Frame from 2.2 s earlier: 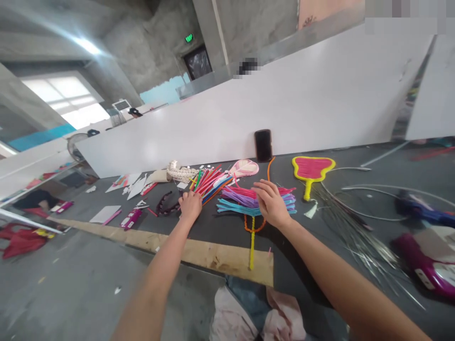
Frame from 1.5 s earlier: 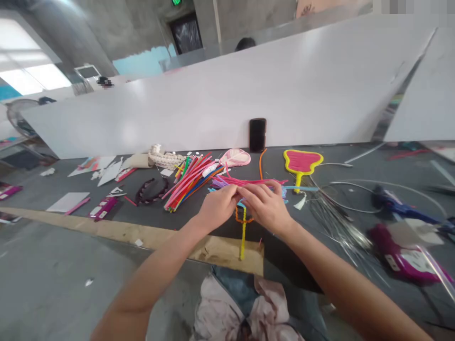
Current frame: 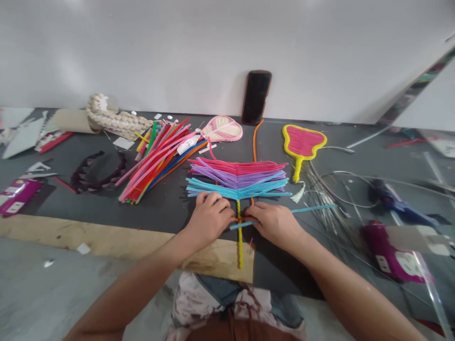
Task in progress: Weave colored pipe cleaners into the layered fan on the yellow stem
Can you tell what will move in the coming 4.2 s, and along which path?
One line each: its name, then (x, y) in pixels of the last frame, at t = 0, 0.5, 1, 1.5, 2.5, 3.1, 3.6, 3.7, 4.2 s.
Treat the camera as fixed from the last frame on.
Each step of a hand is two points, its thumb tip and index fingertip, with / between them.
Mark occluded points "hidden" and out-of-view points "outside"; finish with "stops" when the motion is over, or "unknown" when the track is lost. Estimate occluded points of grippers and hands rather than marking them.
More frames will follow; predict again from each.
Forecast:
light blue pipe cleaner: (283, 214) (285, 211) (291, 198) (291, 199) (280, 196) (248, 200) (254, 199) (255, 199) (251, 204)
left hand: (235, 217)/(231, 217) (237, 215)/(239, 214) (230, 203)/(231, 205) (231, 200)/(231, 202) (226, 198)/(226, 203) (199, 184)/(205, 184) (225, 201)/(229, 204) stops
right hand: (253, 218)/(248, 218) (254, 217)/(249, 219) (267, 198)/(260, 191) (257, 201)/(256, 204) (248, 211)/(246, 211) (248, 213)/(245, 214) (251, 213)/(248, 216) (251, 213)/(249, 217) (254, 205)/(256, 206)

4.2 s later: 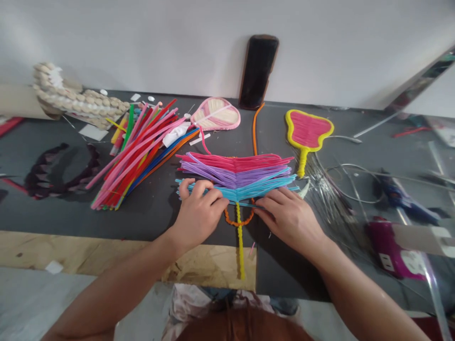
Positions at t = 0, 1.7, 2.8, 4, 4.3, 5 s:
light blue pipe cleaner: (252, 206) (248, 206) (244, 205) (237, 201) stops

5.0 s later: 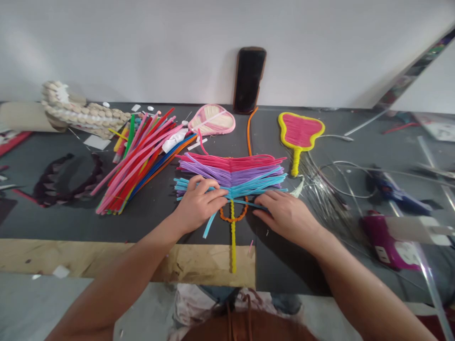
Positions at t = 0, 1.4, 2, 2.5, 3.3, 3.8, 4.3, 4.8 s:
light blue pipe cleaner: (235, 201) (237, 201) (232, 202) (232, 200) (231, 197) (231, 196) (229, 191) (231, 192)
right hand: (256, 210)/(258, 207) (255, 203)/(249, 201) (242, 202)/(237, 203) (240, 198)/(239, 200) (240, 196)/(237, 199) (238, 196)/(237, 198) (232, 197)/(233, 200) (233, 195)/(232, 200)

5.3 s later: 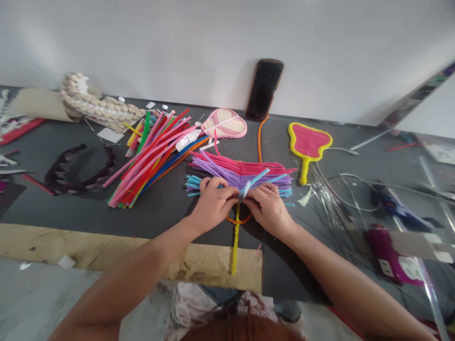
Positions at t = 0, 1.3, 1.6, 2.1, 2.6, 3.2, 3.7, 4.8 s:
left hand: (236, 197)/(239, 195) (235, 199)/(235, 199) (237, 198)/(235, 200) (239, 199)/(235, 205) (238, 195)/(233, 205) (235, 194)/(231, 201) (235, 195)/(229, 202) (230, 196)/(239, 201)

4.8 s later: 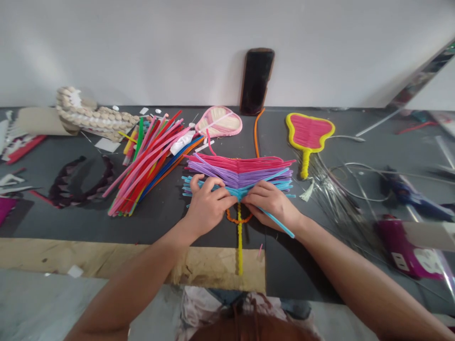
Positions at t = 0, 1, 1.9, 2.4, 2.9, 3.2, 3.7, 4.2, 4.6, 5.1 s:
left hand: (228, 197)/(237, 201) (232, 206)/(239, 203) (235, 206)/(238, 203) (229, 204)/(234, 201) (228, 206)/(235, 202) (237, 217)/(240, 204) (236, 218)/(237, 204) (240, 221)/(241, 201) (241, 230)/(242, 197) (231, 205)/(238, 196)
right hand: (247, 201)/(241, 206) (254, 200)/(249, 202) (250, 205)/(243, 205) (254, 204)/(243, 203) (255, 204)/(242, 202) (255, 204)/(243, 202) (256, 203)/(243, 202) (255, 203)/(243, 200) (248, 204)/(242, 190) (251, 199)/(244, 194)

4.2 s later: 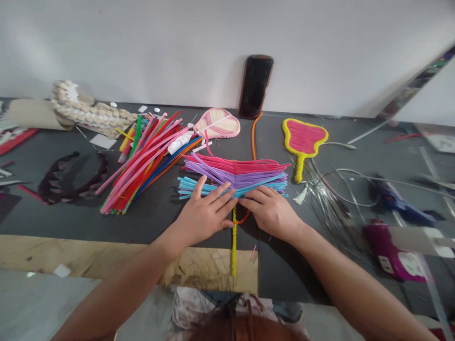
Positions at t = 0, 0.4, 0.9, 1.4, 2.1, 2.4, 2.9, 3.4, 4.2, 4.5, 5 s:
layered pipe cleaner fan on yellow stem: (235, 183) (235, 183) (234, 184) (234, 184) (232, 189) (233, 192) stops
bunch of assorted pipe cleaners: (141, 160) (141, 160) (141, 160) (141, 160) (141, 160) (144, 157) (148, 150) (137, 146) (155, 154) (159, 155) (155, 155)
left hand: (235, 222)/(237, 203) (236, 231)/(238, 198) (227, 206)/(234, 198) (224, 197)/(225, 201) (210, 187)/(216, 185) (153, 174)/(149, 160) (132, 172)/(130, 162) (106, 163)/(113, 161) (124, 171)/(128, 159) (136, 169)/(142, 169) (129, 167)/(136, 169)
right hand: (250, 204)/(238, 202) (243, 206)/(238, 192) (246, 200)/(240, 195) (241, 199)/(241, 202) (249, 198)/(242, 196) (256, 199)/(248, 198) (256, 202)/(248, 201) stops

